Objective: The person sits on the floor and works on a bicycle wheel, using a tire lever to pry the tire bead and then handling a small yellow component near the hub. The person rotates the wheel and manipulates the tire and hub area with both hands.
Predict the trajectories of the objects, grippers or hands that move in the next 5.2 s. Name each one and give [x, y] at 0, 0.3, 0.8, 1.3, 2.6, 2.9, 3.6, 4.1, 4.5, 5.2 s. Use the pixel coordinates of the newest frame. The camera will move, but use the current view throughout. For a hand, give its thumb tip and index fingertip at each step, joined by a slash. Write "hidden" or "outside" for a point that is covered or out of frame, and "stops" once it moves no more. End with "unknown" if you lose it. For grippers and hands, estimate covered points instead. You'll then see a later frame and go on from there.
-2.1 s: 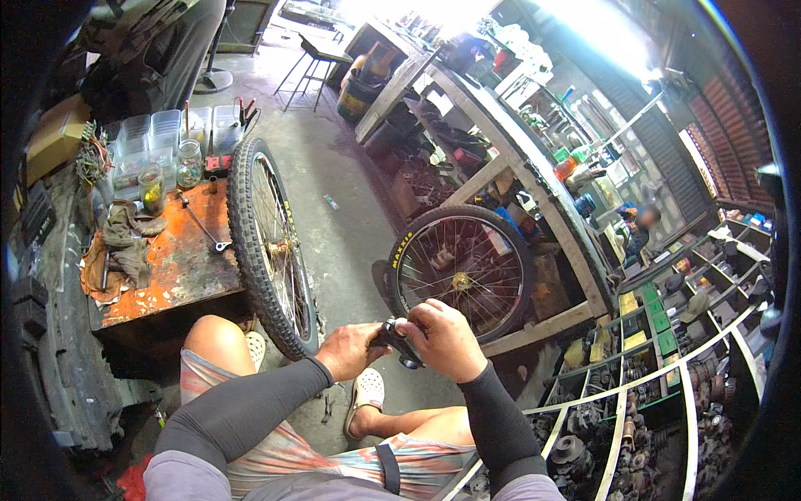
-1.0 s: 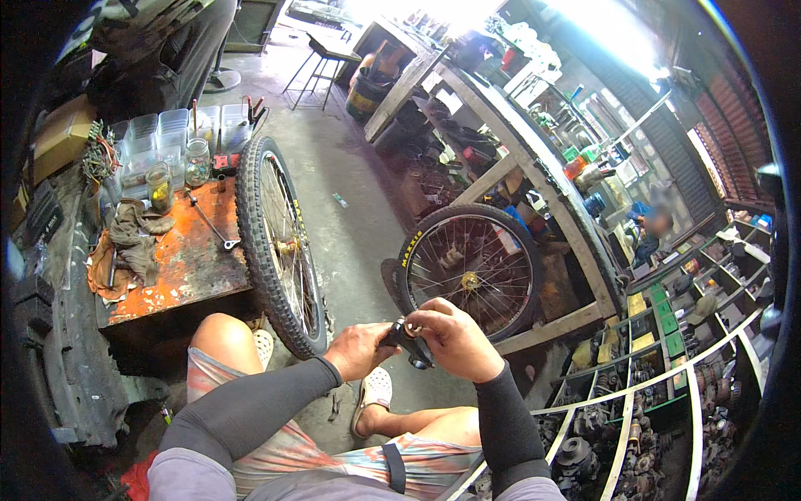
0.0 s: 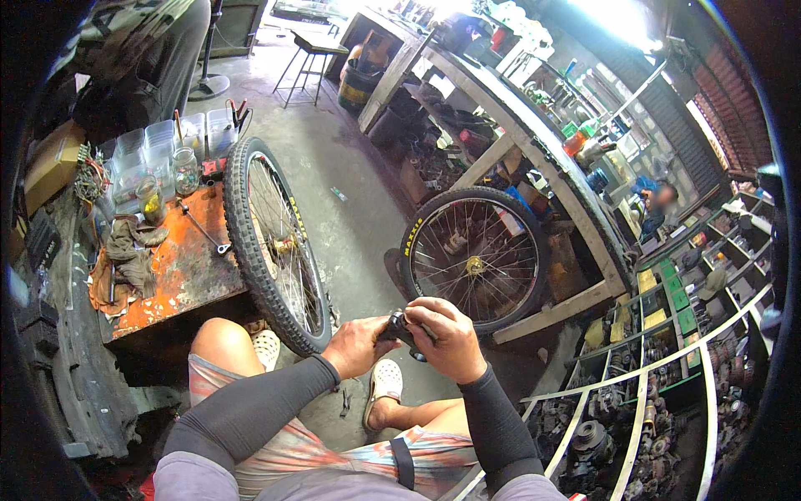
silver bicycle fork with black stem: [396, 329] [398, 332] [399, 332] [399, 331] [345, 378] [336, 377] [387, 352] [423, 369] [428, 374] [431, 378]
small gold headset cap with bolt: [408, 318] [415, 323] [412, 323] [411, 324] [413, 321] [398, 326] [445, 346] [451, 360] [454, 370] [472, 374]
left hand: [398, 343]/[397, 328] [401, 345]/[399, 331] [400, 345]/[401, 327] [399, 347]/[401, 326] [342, 380]/[356, 364] [335, 378]/[347, 361] [388, 365]/[379, 349] [418, 380]/[418, 359] [415, 387]/[419, 364] [409, 391]/[417, 370]
right hand: [411, 326]/[410, 311] [413, 335]/[413, 313] [424, 324]/[416, 316] [418, 329]/[413, 317] [422, 321]/[412, 312] [410, 326]/[396, 317] [445, 353]/[449, 340] [460, 372]/[457, 353] [462, 383]/[456, 366] [474, 383]/[480, 370]

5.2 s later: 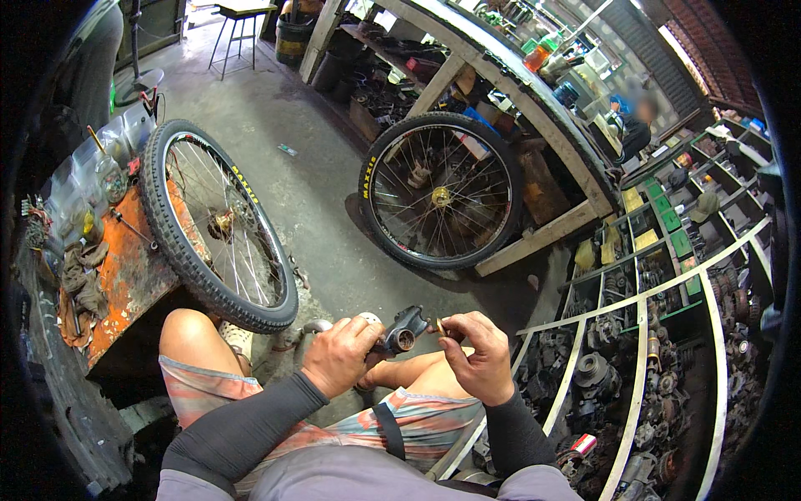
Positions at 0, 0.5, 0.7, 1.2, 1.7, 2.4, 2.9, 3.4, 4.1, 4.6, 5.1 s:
silver bicycle fork with black stem: [397, 336] [397, 343] [392, 343] [329, 323] [281, 332] [292, 328] [308, 326] [297, 320] [306, 292] [285, 271] [270, 258]
small gold headset cap with bolt: [437, 328] [413, 350] [406, 347] [418, 295] [330, 309] [348, 301] [362, 296] [367, 285] [432, 275] [448, 274] [454, 272]
left hand: [374, 353]/[379, 329] [379, 361]/[381, 337] [380, 358]/[378, 336] [330, 338]/[324, 318] [298, 340]/[293, 315] [305, 335]/[302, 314] [315, 339]/[311, 315] [308, 329]/[301, 310] [287, 228]/[286, 229] [253, 208]/[251, 212] [226, 197]/[229, 201]
right hand: [441, 339]/[444, 323] [419, 364]/[415, 346] [416, 356]/[413, 343] [415, 305]/[415, 291] [337, 318]/[327, 301] [358, 306]/[346, 293] [373, 299]/[360, 289] [376, 292]/[365, 281] [440, 278]/[434, 269] [456, 278]/[450, 268] [463, 276]/[457, 266]

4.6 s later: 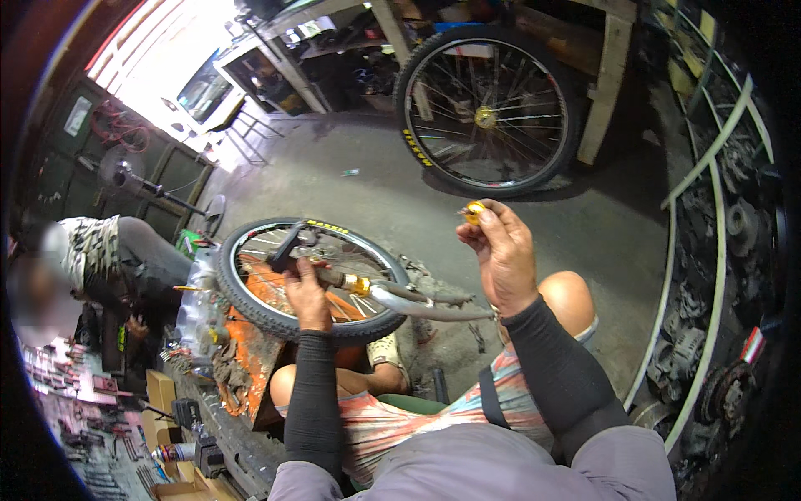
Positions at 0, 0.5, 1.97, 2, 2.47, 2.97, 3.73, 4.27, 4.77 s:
silver bicycle fork with black stem: [360, 286] [344, 282] [374, 288] stops
small gold headset cap with bolt: [474, 213] [479, 207] [469, 216] [469, 216] [466, 218] [464, 219] [461, 227] stops
left hand: [301, 258]/[307, 259] [277, 265]/[286, 264] [348, 279]/[339, 268] stops
right hand: [485, 213]/[475, 205] [491, 206]/[480, 198] [481, 213]/[470, 208] [481, 213]/[470, 208] [477, 216]/[466, 212] [476, 217]/[464, 213] [472, 224]/[461, 219] stops

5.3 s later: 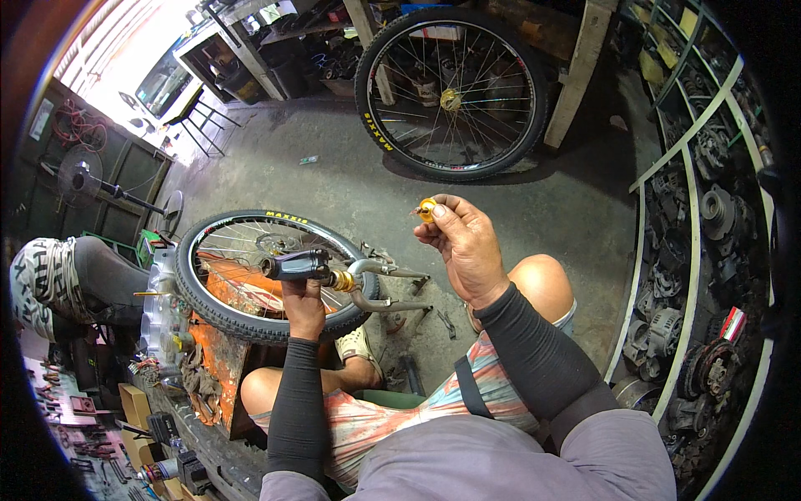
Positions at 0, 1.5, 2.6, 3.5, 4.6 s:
silver bicycle fork with black stem: [343, 279] [345, 280] [344, 279] [345, 279] [301, 273]
small gold headset cap with bolt: [427, 210] [423, 213] [422, 214] [419, 214] [412, 224]
left hand: [315, 273]/[304, 259] [317, 272]/[305, 259] [318, 272]/[306, 260] [321, 274]/[308, 260] [309, 281]/[273, 248]
right hand: [438, 206]/[426, 204] [433, 209]/[422, 207] [432, 210]/[420, 208] [430, 210]/[419, 209] [421, 219]/[410, 219]

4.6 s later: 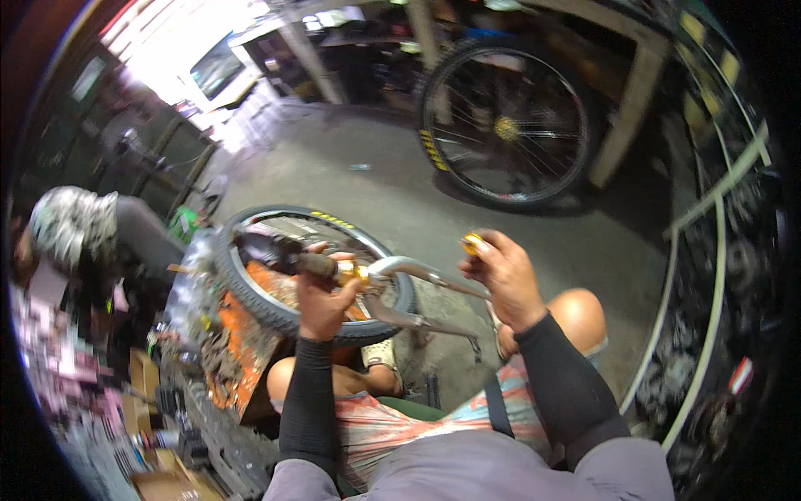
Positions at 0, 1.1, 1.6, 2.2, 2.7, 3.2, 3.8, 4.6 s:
silver bicycle fork with black stem: [353, 273] [364, 250] [336, 244] [338, 253] [331, 266] [329, 270] [332, 266] [321, 292]
small gold headset cap with bolt: [472, 244] [252, 338] stops
left hand: [359, 282]/[328, 245] [381, 268]/[354, 247] [330, 250]/[319, 210] [330, 252]/[332, 230] [307, 262]/[322, 238] [294, 257]/[309, 235] [318, 263]/[325, 242] [248, 251]/[263, 228]
right hand: [480, 241]/[468, 239] [275, 350]/[259, 343] [402, 287]/[399, 270] [392, 295]/[396, 279] [391, 303]/[390, 293] [392, 306]/[389, 297] [390, 303]/[392, 294] [381, 322]/[379, 309]

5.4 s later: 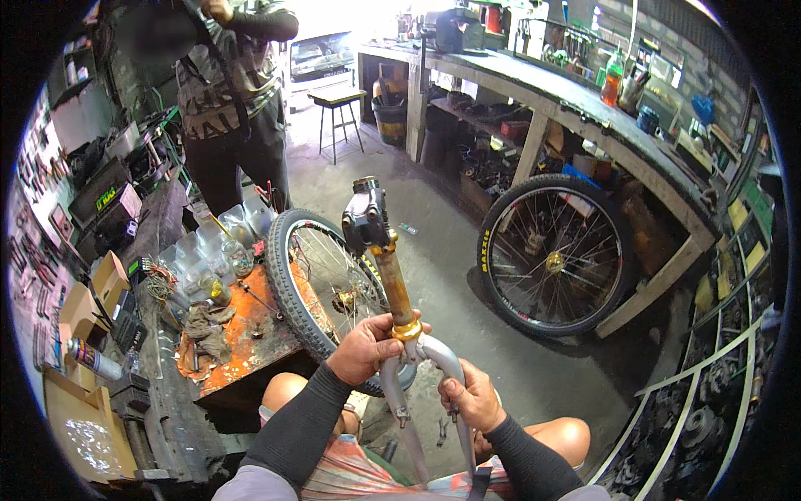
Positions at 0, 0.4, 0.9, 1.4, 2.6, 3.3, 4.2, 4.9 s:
left hand: [399, 346]/[417, 314] [402, 340]/[416, 318] [398, 340]/[411, 316] [395, 348]/[413, 318] [409, 352]/[409, 315] [402, 335]/[409, 310] [404, 325]/[406, 306] [395, 328]/[408, 308]

